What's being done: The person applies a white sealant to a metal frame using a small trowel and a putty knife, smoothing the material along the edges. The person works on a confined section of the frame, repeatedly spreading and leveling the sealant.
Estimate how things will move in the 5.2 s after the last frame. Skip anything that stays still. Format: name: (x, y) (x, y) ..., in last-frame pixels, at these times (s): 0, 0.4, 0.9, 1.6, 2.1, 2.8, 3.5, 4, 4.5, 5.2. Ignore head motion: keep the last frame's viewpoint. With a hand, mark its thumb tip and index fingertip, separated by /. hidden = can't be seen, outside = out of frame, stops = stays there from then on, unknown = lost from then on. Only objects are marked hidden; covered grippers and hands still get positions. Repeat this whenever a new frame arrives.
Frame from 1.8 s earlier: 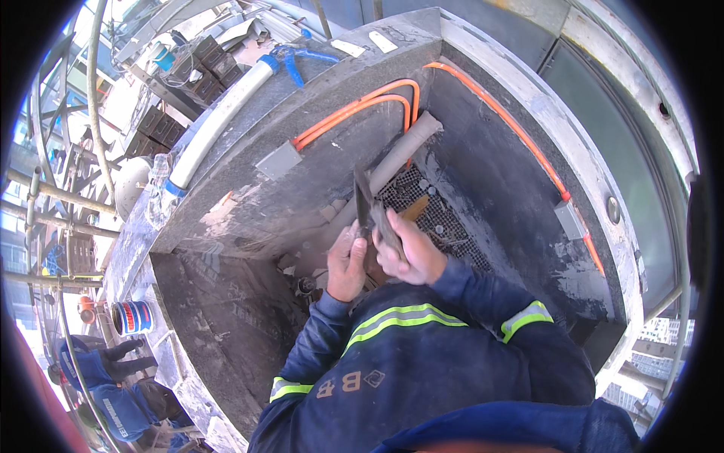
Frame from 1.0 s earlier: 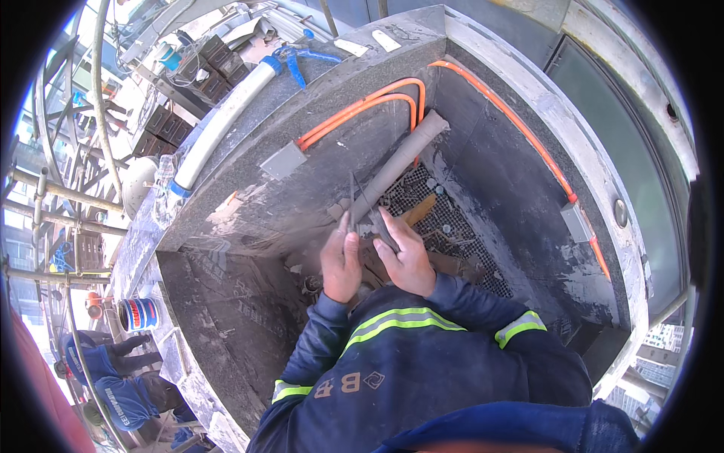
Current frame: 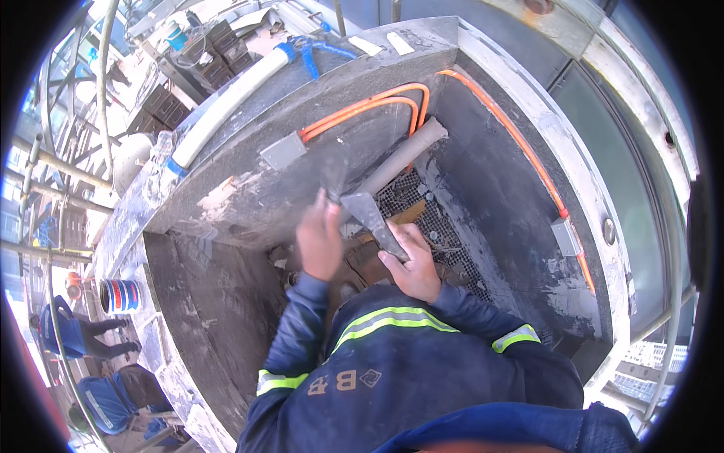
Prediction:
wide-blade putty knife: (333, 188) (316, 204) (325, 209) (334, 207) (324, 209) (302, 237) (146, 334) (150, 349) stops
narrow metal trowel: (377, 225) (376, 231) (382, 207) (356, 236) (368, 210) (310, 229) (161, 323) (160, 341) stops
white and blue caulking gun: (230, 101) (230, 101) (230, 101) (230, 101) (230, 101) (230, 101) (230, 101) (230, 101) (230, 101) (243, 92)
left hand: (333, 207)/(322, 192) (338, 218)/(327, 215) (339, 229)/(334, 217) (346, 226)/(333, 216) (335, 228)/(329, 218) (316, 238)/(310, 228) (165, 332)/(145, 337) (229, 284)/(224, 278) (307, 238)/(296, 226) (255, 104)/(234, 90)
right hand: (388, 248)/(395, 214) (383, 248)/(372, 225) (385, 220)/(376, 217) (359, 246)/(357, 221) (381, 220)/(366, 221) (324, 249)/(315, 232) (322, 270)/(313, 256) (338, 277)/(332, 259) (406, 245)/(403, 226) (379, 220)/(378, 203)

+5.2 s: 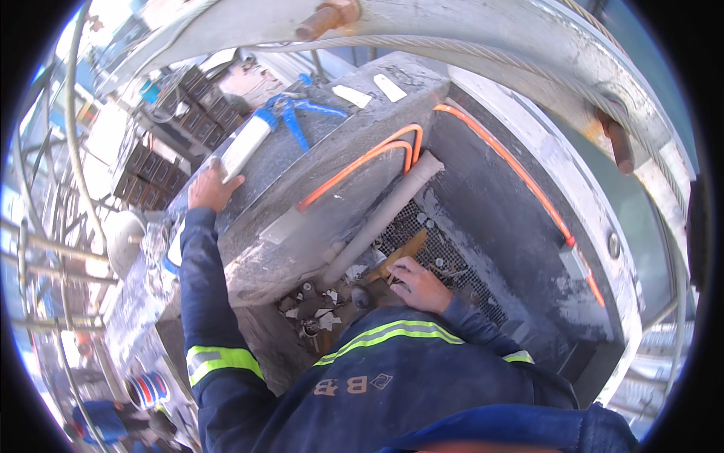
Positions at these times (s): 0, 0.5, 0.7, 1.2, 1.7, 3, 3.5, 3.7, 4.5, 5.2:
white and blue caulking gun: (226, 168) (206, 195) (205, 317) outside outside outside hidden hidden hidden hidden
checked cloth rag: (155, 251) (155, 251) (155, 251) (155, 251) (155, 251) (165, 245) (272, 262) (270, 279) (262, 249) (183, 60)
left hand: (242, 179)/(217, 164) (242, 170)/(213, 162) (235, 275)/(200, 269) outside outside (178, 262)/(145, 262) (244, 255)/(240, 236) (269, 255)/(257, 238) (249, 222)/(247, 210) outside
right hand: (393, 287)/(390, 269) (404, 270)/(397, 254) (391, 260)/(378, 247) (378, 325)/(361, 320) (334, 373)/(318, 368) (421, 312)/(413, 289) (410, 203)/(338, 164) (278, 287)/(251, 201) (286, 308)/(258, 225) (367, 285)/(380, 259)

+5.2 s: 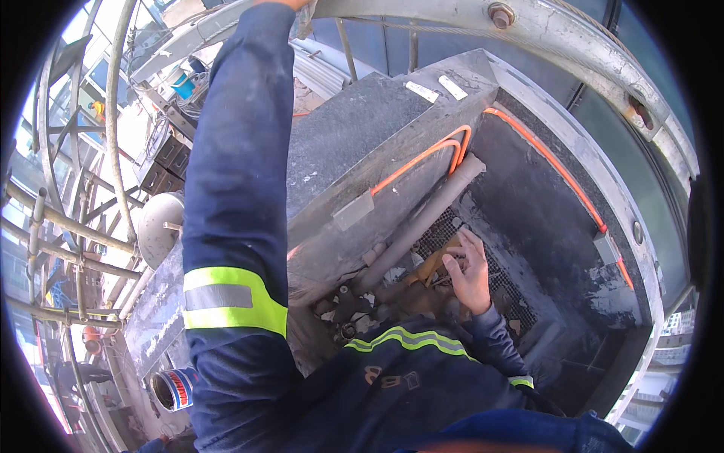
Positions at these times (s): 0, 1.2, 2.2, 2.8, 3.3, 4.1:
checked cloth rag: (305, 16) hidden outside outside outside hidden
small white plastic nozzle: (422, 92) (422, 92) (422, 92) (418, 89) (499, 157) (596, 307)
small white plastic nozzle: (452, 87) (452, 87) hidden hidden hidden (597, 316)
left hand: outside (385, 254)/(407, 233) (399, 184)/(398, 176) (395, 202)/(395, 200) (377, 200)/(377, 198) (510, 213)/(513, 188)
right hand: (448, 260)/(459, 236) (445, 246)/(440, 220) (451, 157)/(459, 139) (418, 100)/(421, 88) (440, 93)/(448, 92) (584, 310)/(589, 307)

